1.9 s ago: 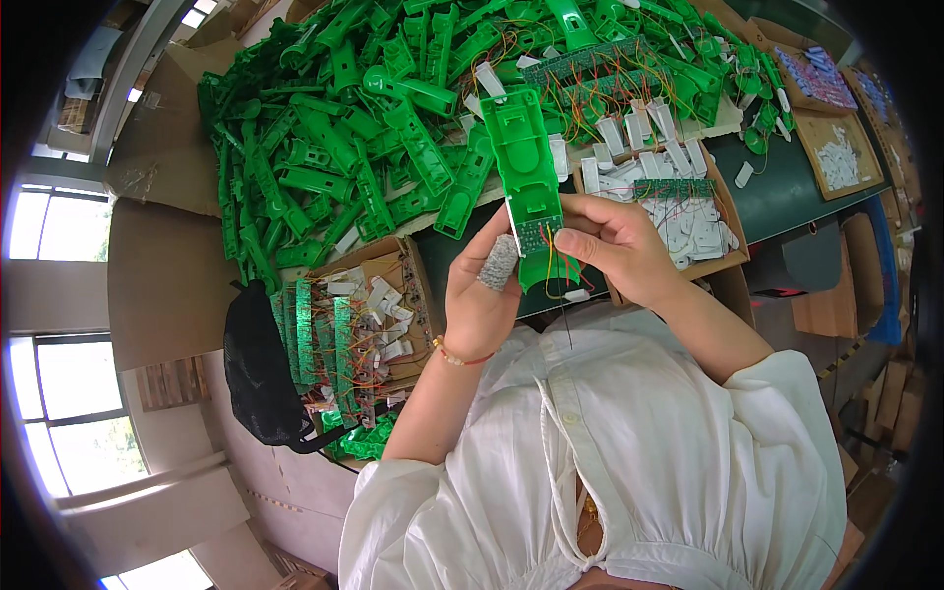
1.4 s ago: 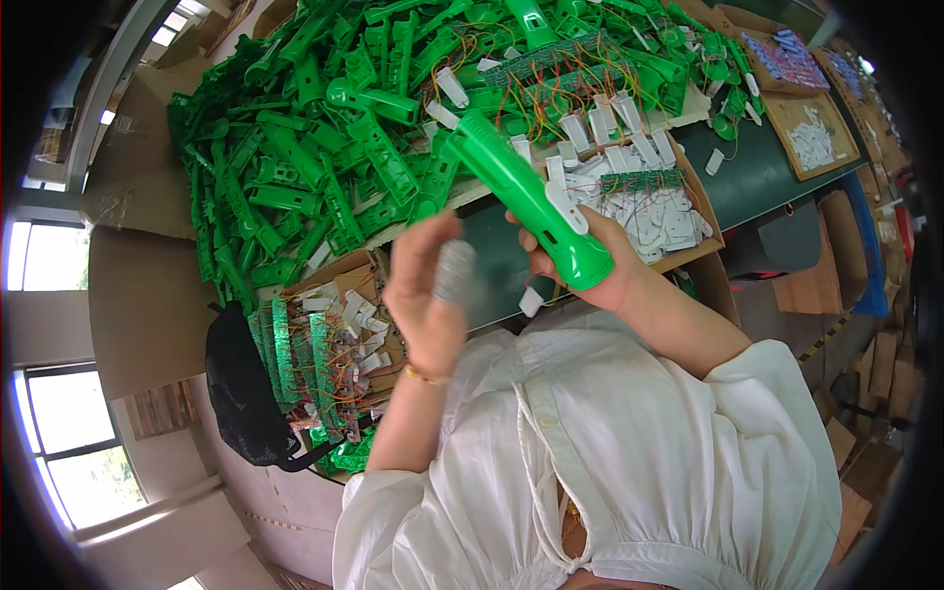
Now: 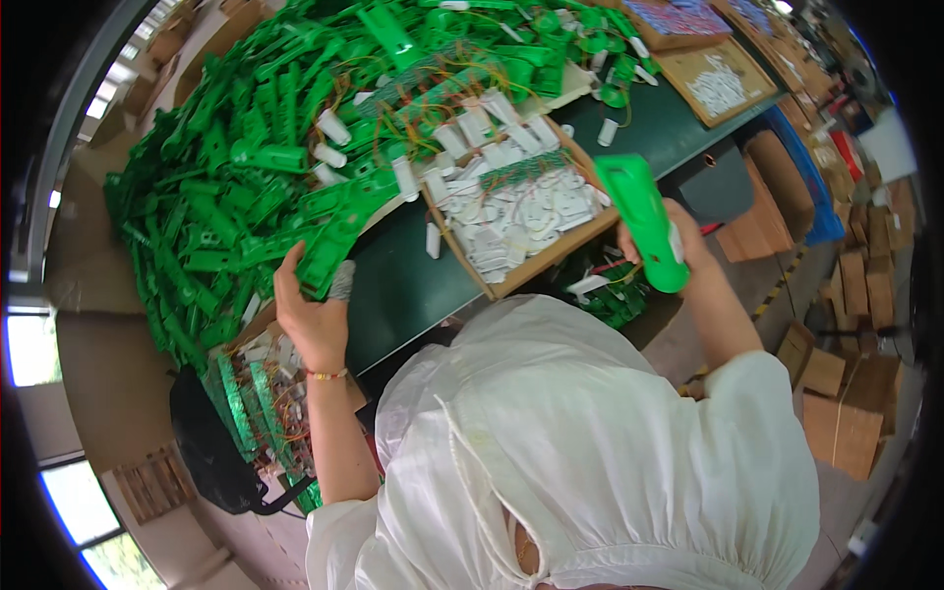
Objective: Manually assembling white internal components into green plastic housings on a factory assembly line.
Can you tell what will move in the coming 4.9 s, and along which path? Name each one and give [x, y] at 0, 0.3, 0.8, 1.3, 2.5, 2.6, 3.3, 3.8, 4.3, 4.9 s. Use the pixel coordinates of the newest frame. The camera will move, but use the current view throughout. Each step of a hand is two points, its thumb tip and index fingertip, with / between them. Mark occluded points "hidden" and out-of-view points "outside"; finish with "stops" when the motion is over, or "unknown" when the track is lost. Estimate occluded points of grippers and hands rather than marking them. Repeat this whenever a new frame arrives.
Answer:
green plastic housing: [333, 242] [307, 261] [403, 270] [381, 274] [378, 266] [365, 271] [371, 260] [392, 256] [336, 256] [348, 192]
white plastic switch slider: hidden hidden hidden [484, 230] [398, 292] [396, 296] [410, 290] [414, 294] [351, 289] [369, 253]
strip of wired green circuit boards: [522, 170] [522, 170] [522, 170] [522, 170] [522, 170] [522, 170] [522, 170] [522, 170] [498, 171] hidden
left hand: [345, 264]/[300, 241] [322, 260]/[279, 246] [420, 309]/[369, 274] [405, 305]/[346, 284] [388, 288]/[415, 252] [367, 297]/[412, 265] [443, 310]/[393, 252] [452, 315]/[406, 252] [374, 282]/[371, 256] [406, 221]/[383, 205]
right hand: [641, 212]/[624, 231] [579, 245]/[567, 239] [505, 261]/[506, 250] [496, 230]/[502, 227] [413, 295]/[409, 284] [409, 300]/[408, 293] [410, 295]/[417, 283] [410, 299]/[430, 290] [501, 172]/[500, 153] [441, 217]/[437, 201]

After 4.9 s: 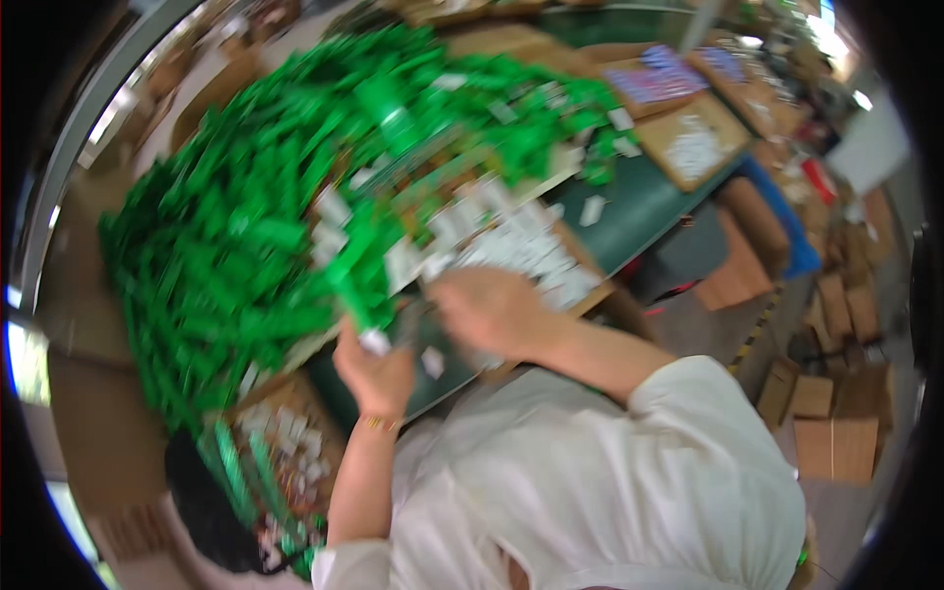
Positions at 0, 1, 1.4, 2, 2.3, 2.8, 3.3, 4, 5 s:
green plastic housing: [358, 288] [355, 296] [362, 295] [365, 302] [373, 297] [366, 306] [403, 319] [396, 326] [421, 322]
white plastic switch slider: [375, 341] [360, 338] [364, 340] [363, 335] [368, 324] [365, 343] [393, 371] [391, 376] [405, 367]
strip of wired green circuit boards: hidden hidden [481, 316] [490, 286] [494, 273] [500, 256] stops
small wired circuit board: hidden [381, 347] [376, 349] [391, 345] [397, 333] [393, 350] [400, 363] [411, 385] hidden
left hand: [411, 311]/[388, 294] [315, 329]/[368, 281] [327, 333]/[372, 287] [385, 341]/[377, 306] [386, 325]/[381, 301] [389, 342]/[380, 303] [424, 381]/[384, 319] [417, 401]/[388, 314] [427, 384]/[395, 322]
right hand: [444, 309]/[441, 294] [423, 342]/[403, 323] [419, 346]/[414, 336] [422, 346]/[397, 324] [421, 322]/[408, 311] [409, 335]/[392, 302] [416, 373]/[397, 342] [419, 380]/[398, 348] [424, 375]/[409, 336]

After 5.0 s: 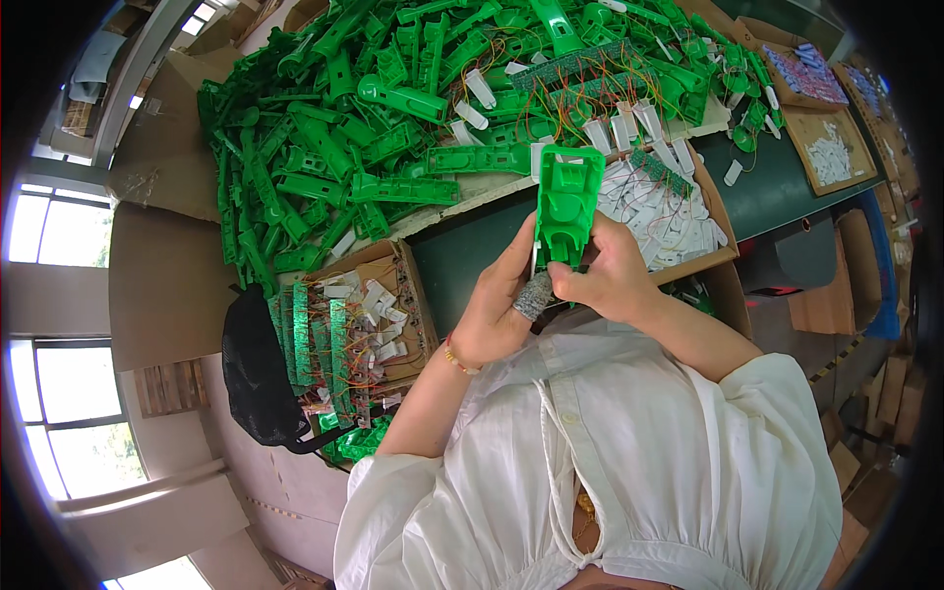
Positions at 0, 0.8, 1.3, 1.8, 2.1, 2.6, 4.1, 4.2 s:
green plastic housing: [565, 214] [519, 207] [525, 194] [554, 207] [585, 211] [637, 206] hidden hidden
green plastic housing: [404, 190] [404, 190] [404, 190] [404, 190] [404, 190] [434, 183] [451, 239] [454, 237]
white plastic switch slider: [535, 257] [503, 241] [522, 242] [580, 235] hidden hidden hidden hidden
small wired circuit board: hidden [530, 267] [541, 245] hidden hidden hidden hidden hidden
left hand: [552, 281]/[536, 207] [507, 259]/[514, 201] [534, 273]/[511, 196] [592, 289]/[536, 205] [548, 284]/[479, 218] [434, 206]/[420, 157] [488, 286]/[428, 247] [493, 281]/[428, 248]
right hand: [554, 268]/[548, 226] [553, 260]/[531, 199] [556, 231]/[532, 188] [568, 208]/[526, 214] [594, 196]/[540, 201] [649, 182]/[585, 196] [650, 217]/[646, 210] [649, 219]/[647, 212]

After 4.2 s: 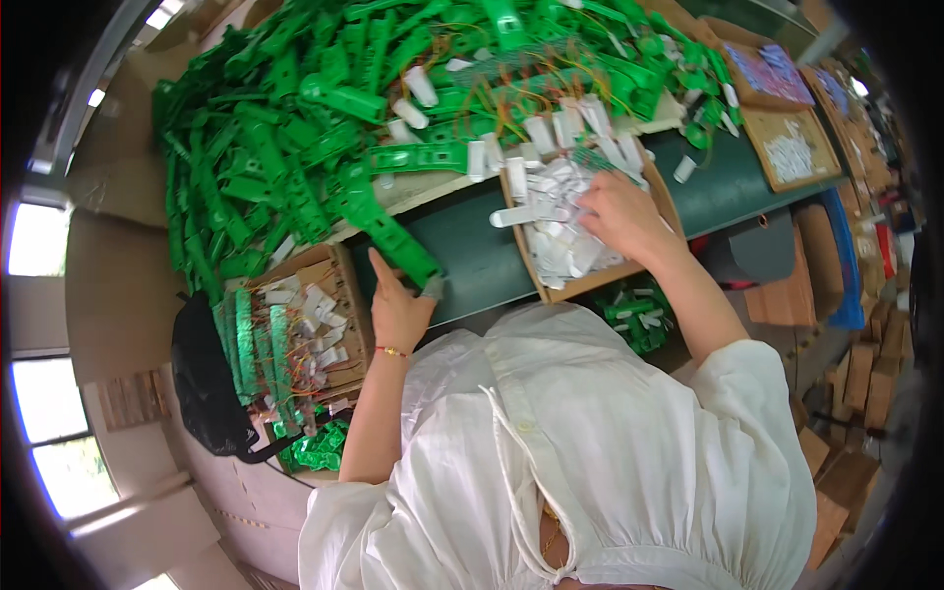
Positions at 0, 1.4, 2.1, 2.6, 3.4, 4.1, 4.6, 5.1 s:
green plastic housing: [392, 237] [356, 259] [452, 230] [482, 218] [443, 161] [423, 182] [449, 172] [457, 188]
white plastic switch slider: hidden [532, 240] [501, 242] [499, 265] [436, 219] [437, 223] [437, 226] [442, 232]
strip of wired green circuit boards: [596, 161] [596, 161] [596, 161] [596, 161] [582, 178] [518, 239] [491, 236] hidden
small wired circuit board: hidden hidden hidden hidden hidden [481, 238] [459, 236] [462, 239]
left hand: [433, 282]/[366, 250] [331, 282]/[432, 219] [501, 283]/[466, 204] [530, 294]/[490, 209] [481, 222]/[471, 189] [406, 180]/[452, 172] [401, 197]/[464, 174] [405, 205]/[468, 177]
right hand: [592, 215]/[590, 209] [534, 247]/[530, 238] [511, 240]/[508, 230] [503, 259]/[511, 256] [585, 187]/[590, 171] [525, 247]/[522, 218] [511, 247]/[502, 229] [507, 248]/[492, 222]

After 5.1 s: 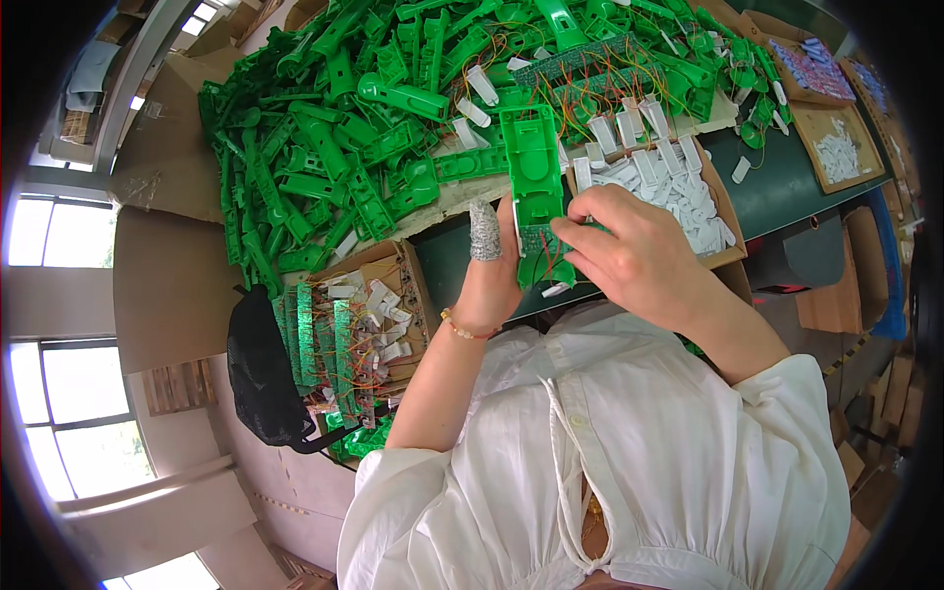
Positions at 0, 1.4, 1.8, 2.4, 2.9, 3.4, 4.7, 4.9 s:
green plastic housing: [535, 189] [529, 175] [514, 170] [537, 184] [594, 200] [653, 208] hidden hidden
white plastic switch slider: [518, 232] [513, 216] [498, 208] [524, 237] [622, 213] [685, 236] hidden hidden
white plastic switch slider: hidden hidden hidden hidden hidden hidden [688, 230] [642, 253]
left hand: [484, 204]/[542, 178] [531, 216]/[524, 190] [528, 220]/[526, 182] [559, 262]/[525, 182] [527, 241]/[524, 201] [383, 203]/[343, 174] [508, 219]/[529, 202] [494, 236]/[490, 210]
right hand: [581, 249]/[568, 223] [567, 236]/[565, 226] [594, 206]/[587, 168] [578, 240]/[567, 194] [608, 198]/[560, 196] [669, 202]/[615, 206] [686, 234]/[681, 223] [652, 258]/[638, 244]

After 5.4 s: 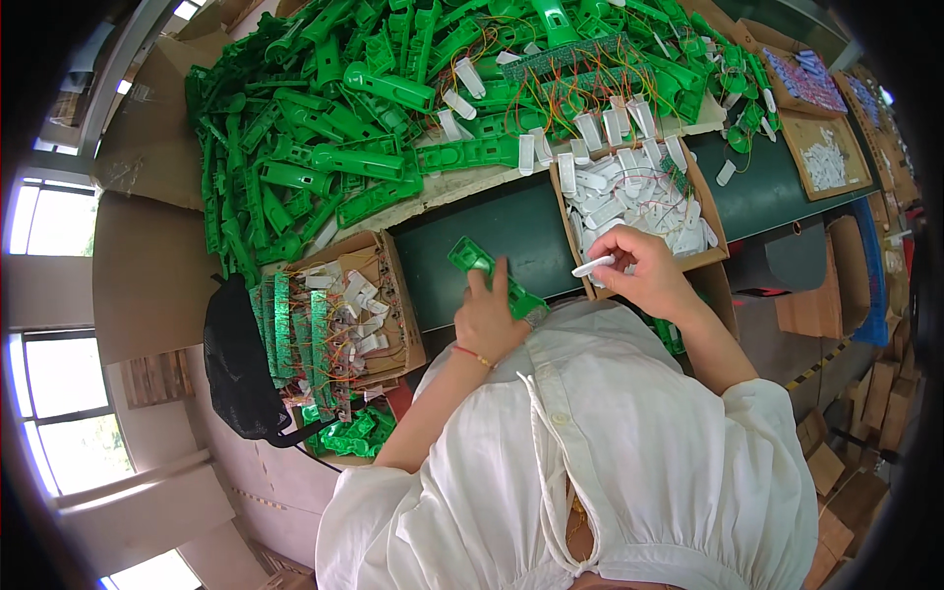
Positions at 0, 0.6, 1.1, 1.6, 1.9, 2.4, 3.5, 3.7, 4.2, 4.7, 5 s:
green plastic housing: [499, 280] [460, 223] [480, 224] [500, 225] [498, 226] [519, 219] [537, 153] [490, 156] [504, 171] [518, 178] [515, 184]
white plastic switch slider: [593, 265] [601, 265] [586, 268] [545, 255] [555, 238] [535, 259] [526, 223] [505, 229] [501, 223] [497, 216] [497, 224]
small wired circuit board: hidden hidden hidden hidden hidden hidden [580, 205] [565, 203] [521, 240] [516, 230] [514, 232]
left hand: [535, 312]/[498, 263] [432, 243]/[457, 215] [437, 250]/[472, 208] [531, 279]/[443, 205] [532, 277]/[498, 212] [541, 291]/[513, 210] [569, 215]/[549, 175] [557, 210]/[518, 163] [481, 188]/[527, 185] [472, 203]/[519, 174] [488, 214]/[525, 181]
right hand: [598, 270]/[596, 254] [603, 269]/[602, 255] [592, 269]/[587, 236] [555, 261]/[549, 234] [558, 240]/[558, 225] [542, 251]/[548, 239] [596, 216]/[599, 194] [583, 216]/[582, 190] [554, 259]/[545, 224] [551, 239]/[542, 212] [552, 242]/[538, 209]

